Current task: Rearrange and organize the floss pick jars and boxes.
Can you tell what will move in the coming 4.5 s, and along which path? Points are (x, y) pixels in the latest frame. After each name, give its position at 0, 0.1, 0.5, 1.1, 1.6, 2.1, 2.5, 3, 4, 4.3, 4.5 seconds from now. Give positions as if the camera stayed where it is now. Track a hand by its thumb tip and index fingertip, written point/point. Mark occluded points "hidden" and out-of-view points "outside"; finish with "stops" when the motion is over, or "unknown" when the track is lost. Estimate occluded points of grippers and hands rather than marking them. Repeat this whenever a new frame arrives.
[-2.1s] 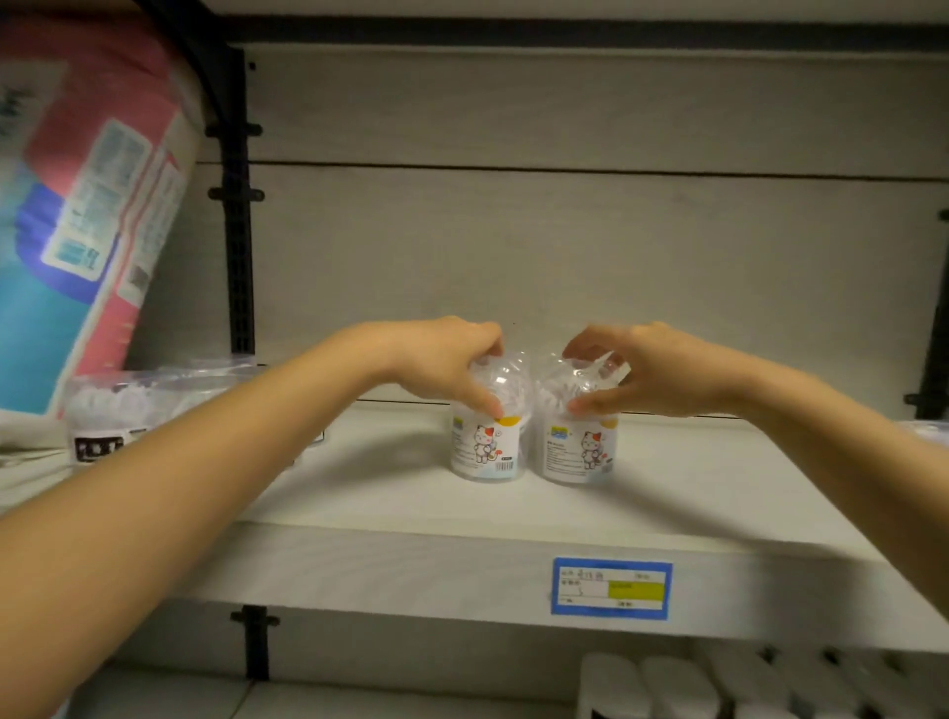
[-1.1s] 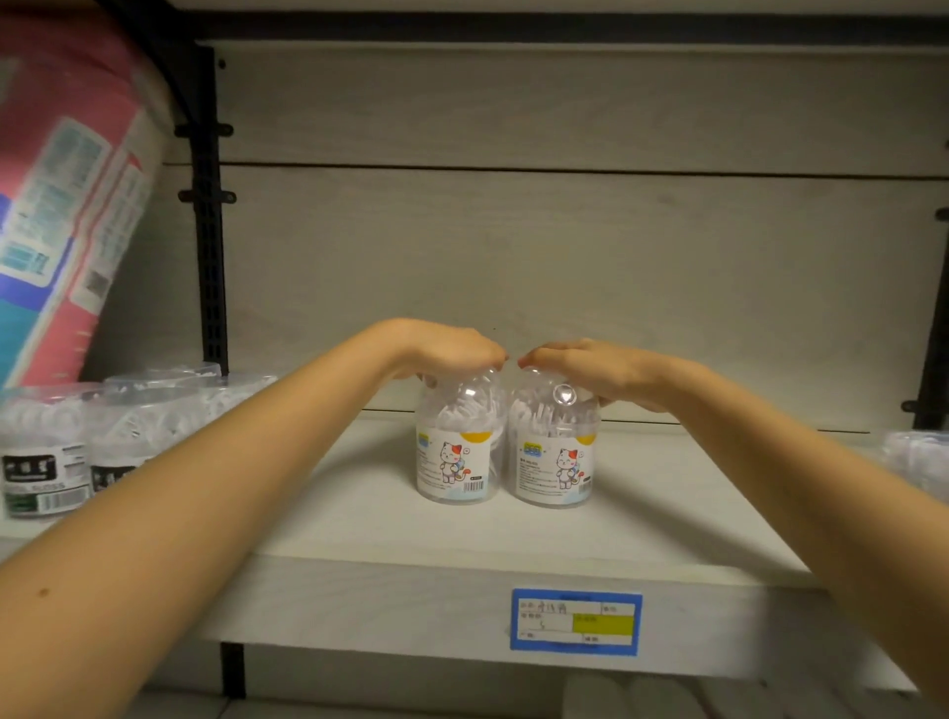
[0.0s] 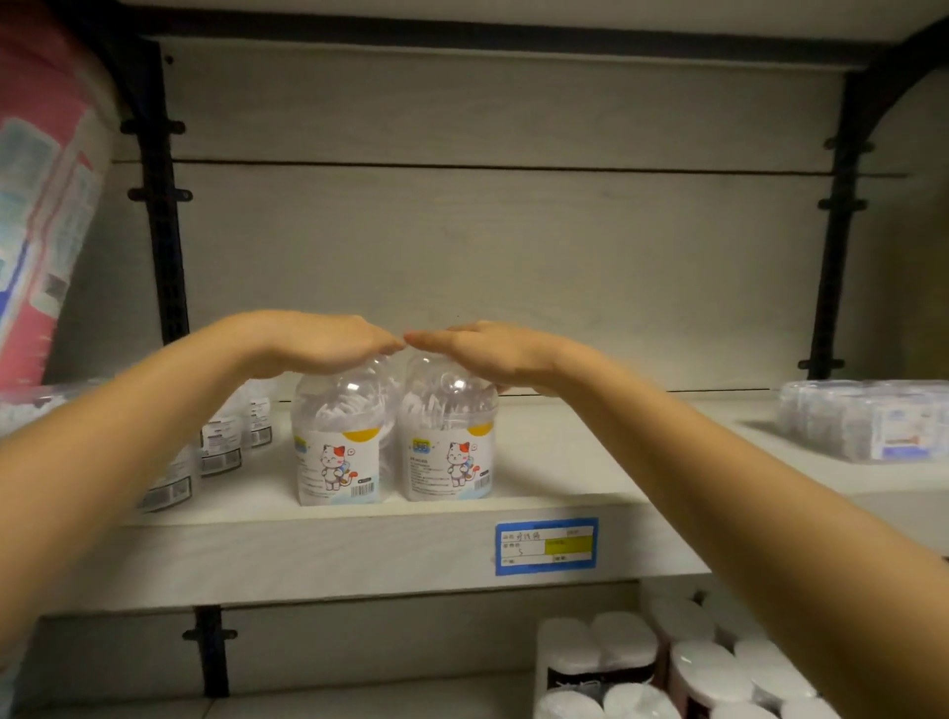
clear floss pick boxes with purple label: (887, 426) (887, 426) (887, 426) (887, 426) (890, 430) (890, 429) (912, 431) (915, 432) (887, 377) (734, 372) (661, 373)
clear floss pick box with purple label: hidden hidden hidden (903, 388) (903, 388) (903, 388) (885, 392) (870, 392) (674, 410) (601, 452) (581, 455)
left hand: (416, 351)/(411, 357) (439, 330)/(411, 342) (699, 249)/(683, 273) (905, 426)/(831, 367) (885, 438)/(849, 396) (887, 427)/(838, 395) (859, 393)/(839, 398) (846, 396)/(828, 401) (642, 397)/(633, 381) (580, 433)/(568, 412) (566, 438)/(554, 413)
right hand: (401, 333)/(411, 341) (421, 315)/(438, 306) (776, 356)/(739, 349) outside/(888, 369) (931, 433)/(870, 386) (935, 436)/(890, 387) (940, 428)/(906, 395) (948, 433)/(914, 397) outside/(892, 338) (794, 372)/(747, 346) (694, 368)/(678, 341)

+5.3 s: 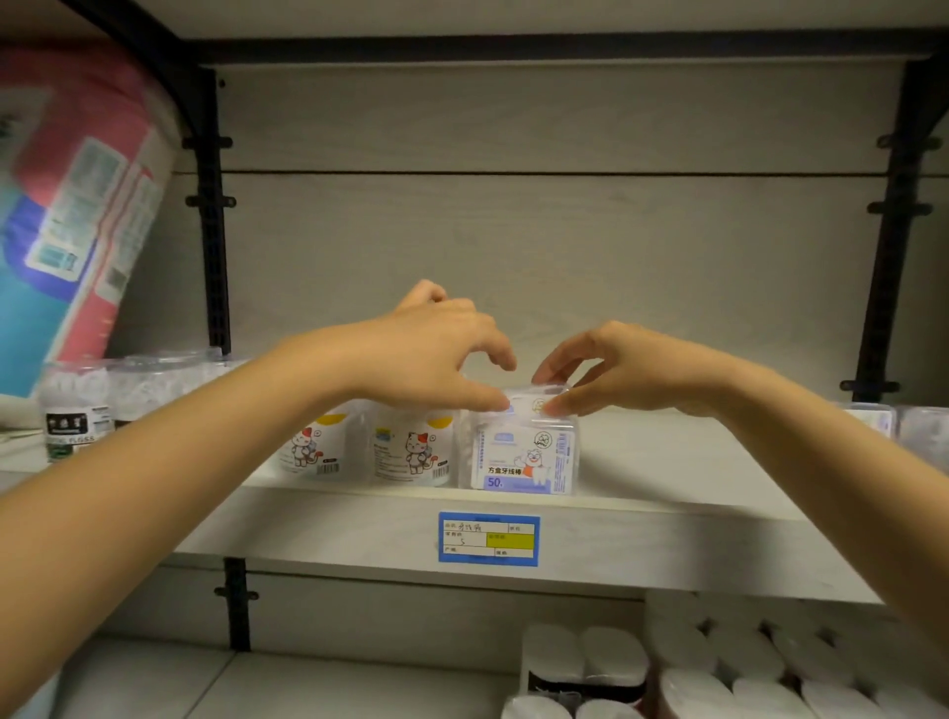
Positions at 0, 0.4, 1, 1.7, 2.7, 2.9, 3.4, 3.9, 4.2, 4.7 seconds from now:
clear floss pick box with purple label: (869, 420) (869, 420) (869, 420) (840, 422) (512, 400) (511, 405) hidden hidden hidden hidden
left hand: (519, 392)/(524, 364) (518, 405)/(521, 413) (634, 370)/(585, 366) (817, 406)/(789, 383) (503, 363)/(505, 366) (516, 375)/(513, 384) (533, 365)/(525, 365) (843, 383)/(817, 383) outside/(939, 402) outside/(940, 414)
right hand: (544, 407)/(531, 385) (550, 413)/(526, 411) (739, 369)/(697, 360) (856, 406)/(818, 381) (538, 397)/(521, 373) (543, 402)/(523, 391) (554, 381)/(532, 365) outside/(935, 364) outside outside

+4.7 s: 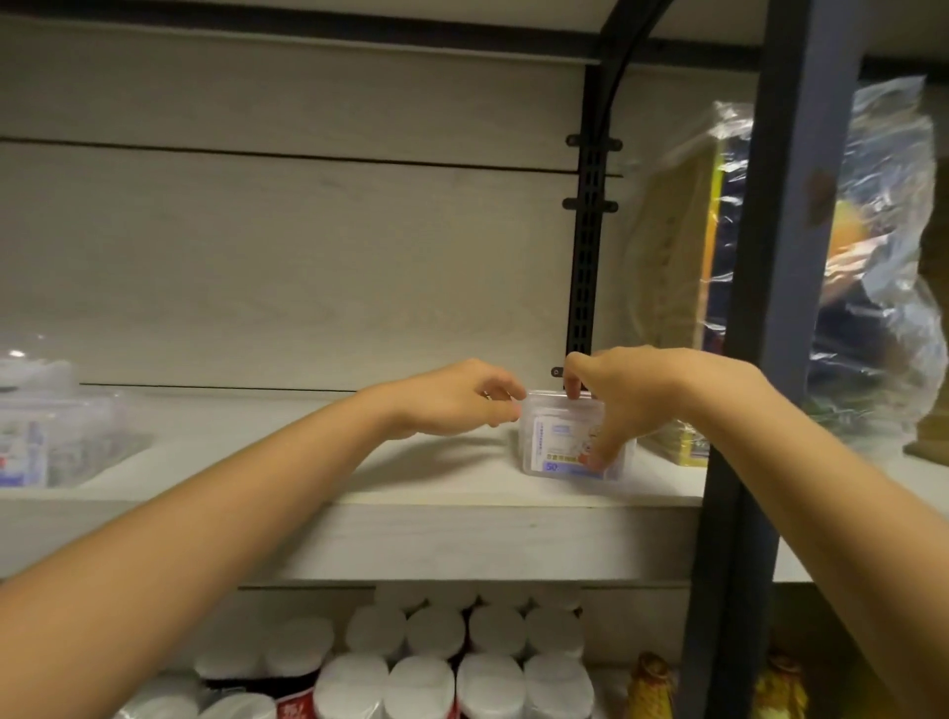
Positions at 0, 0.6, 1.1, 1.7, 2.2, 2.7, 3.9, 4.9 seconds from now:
clear floss pick boxes with purple label: (575, 442) (563, 393) (406, 385) (258, 377) (201, 385) (196, 394) hidden hidden
clear floss pick box with purple label: (541, 402) (444, 379) (193, 398) (134, 448) stops
clear floss pick box with purple label: hidden (553, 425) (553, 425) (553, 425) (553, 425) (553, 425) (533, 401) (177, 393)
left hand: (524, 408)/(530, 396) (405, 371)/(425, 359) (143, 375)/(183, 368) (83, 430)/(133, 410) (75, 428)/(135, 408) (127, 378)/(175, 369) (279, 326)/(299, 330) (155, 394)/(170, 399)
right hand: (583, 476)/(559, 397) (573, 415)/(563, 356) (406, 437)/(421, 358) (240, 395)/(256, 352) (194, 382)/(194, 356) (180, 399)/(179, 384) (557, 396)/(546, 376) (230, 398)/(218, 383)

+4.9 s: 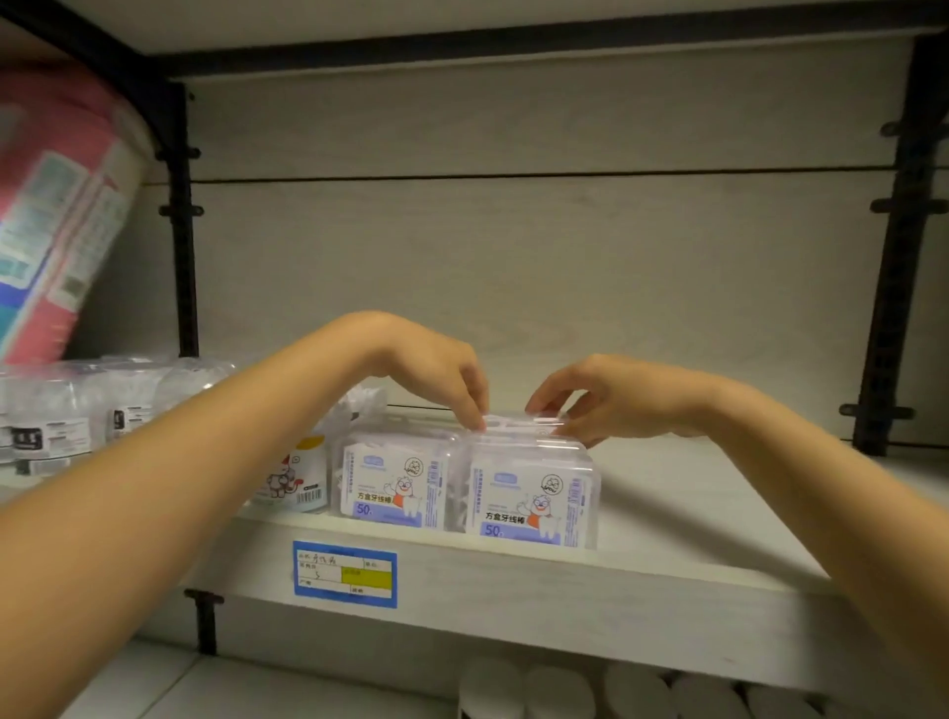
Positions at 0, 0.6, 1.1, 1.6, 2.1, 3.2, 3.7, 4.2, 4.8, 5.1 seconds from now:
round floss jar with black-green label: hidden outside outside outside outside outside (634, 423) (688, 493) (675, 498) (674, 502)
round floss jar with black-green label: hidden hidden hidden outside outside (47, 559) (946, 437) outside (833, 480) (774, 505)
left hand: (485, 428)/(483, 431) (467, 408)/(448, 424) (143, 287)/(181, 316) outside outside/(20, 356) outside (718, 408)/(658, 275) (741, 474)/(685, 398) (718, 475)/(664, 409) (729, 471)/(664, 409)
right hand: (551, 434)/(526, 416) (515, 413)/(497, 431) (472, 339)/(457, 331) outside outside/(54, 341) (21, 531)/(293, 369) (917, 406)/(906, 303) outside/(915, 331) (780, 465)/(788, 372) (724, 493)/(735, 403)

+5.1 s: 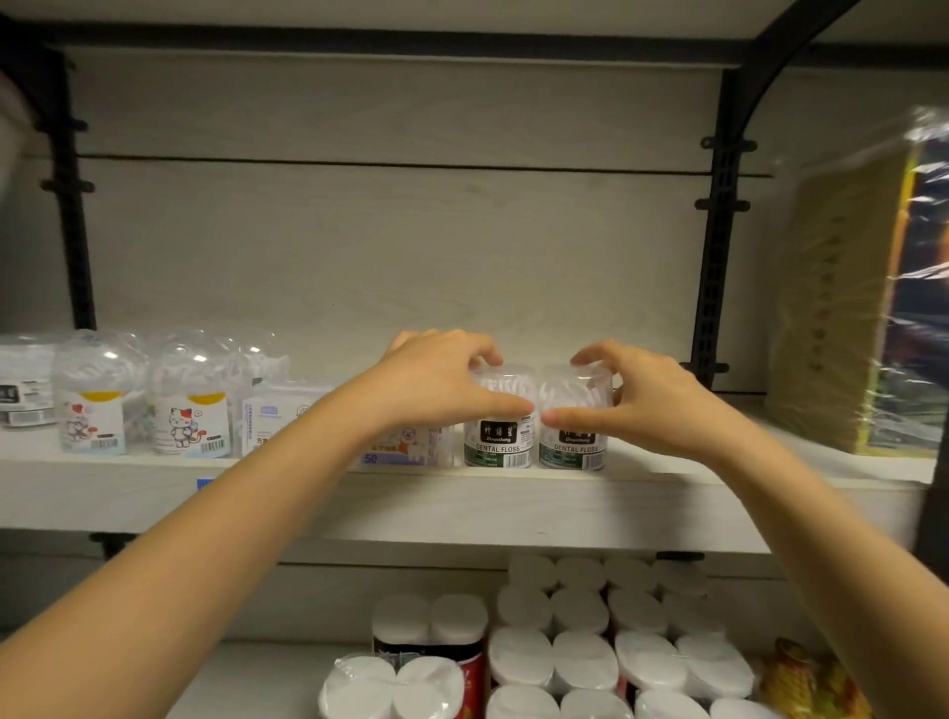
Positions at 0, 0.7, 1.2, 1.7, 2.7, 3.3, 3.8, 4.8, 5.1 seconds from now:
round floss jar with black-green label: (500, 421) (461, 424) (461, 424) (461, 424) (461, 424) (461, 424) hidden hidden hidden
round floss jar with black-green label: (574, 421) (555, 422) stops
round floss jar with black-green label: hidden outside outside outside outside (345, 410) (462, 389) (478, 378) (423, 318)
round floss jar with black-green label: hidden (40, 386) (40, 386) (31, 390) outside (538, 427) (574, 431) (544, 398) (508, 403)
left hand: (540, 397)/(510, 359) (447, 320)/(427, 301) outside outside/(4, 324) outside (383, 404)/(381, 310) (508, 378)/(493, 374) (516, 363)/(498, 369) (454, 307)/(460, 302)
right hand: (538, 414)/(563, 354) (526, 358)/(533, 283) outside outside/(53, 335) outside/(30, 296) (531, 411)/(534, 325) (579, 410)/(563, 349) (533, 376)/(535, 343) (494, 378)/(507, 343)

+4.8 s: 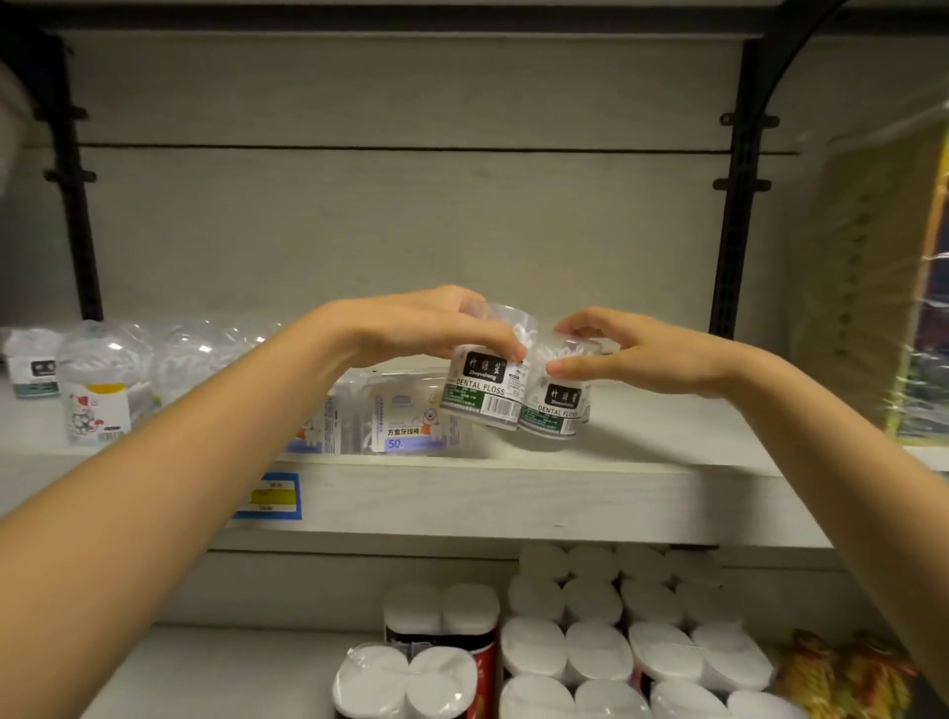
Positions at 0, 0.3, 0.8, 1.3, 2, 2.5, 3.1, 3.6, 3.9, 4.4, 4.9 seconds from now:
round floss jar with black-green label: (491, 368) (435, 305) (333, 402) (531, 412) (583, 401) stops
round floss jar with black-green label: (559, 388) (521, 393) (510, 398) stops
round floss jar with black-green label: (36, 363) (36, 363) (36, 363) (36, 363) (36, 363) (36, 363) (36, 363) (40, 367) outside outside (344, 318)
round floss jar with black-green label: (84, 368) (84, 368) (84, 368) (84, 368) (84, 368) (84, 368) (84, 368) (91, 371) outside (145, 327) (609, 335)
left hand: (530, 352)/(510, 358) (467, 293)/(472, 288) (359, 407)/(371, 316) (576, 439)/(545, 296) (438, 409)/(458, 371) (270, 404)/(286, 383) outside (67, 363)/(64, 324) outside outside/(15, 218) (380, 312)/(375, 225)
right hand: (548, 365)/(548, 331) (507, 367)/(519, 331) (486, 378)/(505, 337) (506, 410)/(506, 314) (564, 376)/(579, 334) (564, 369)/(595, 330) outside (72, 360)/(117, 331) outside/(3, 233) (32, 319)/(204, 203) (606, 335)/(571, 222)

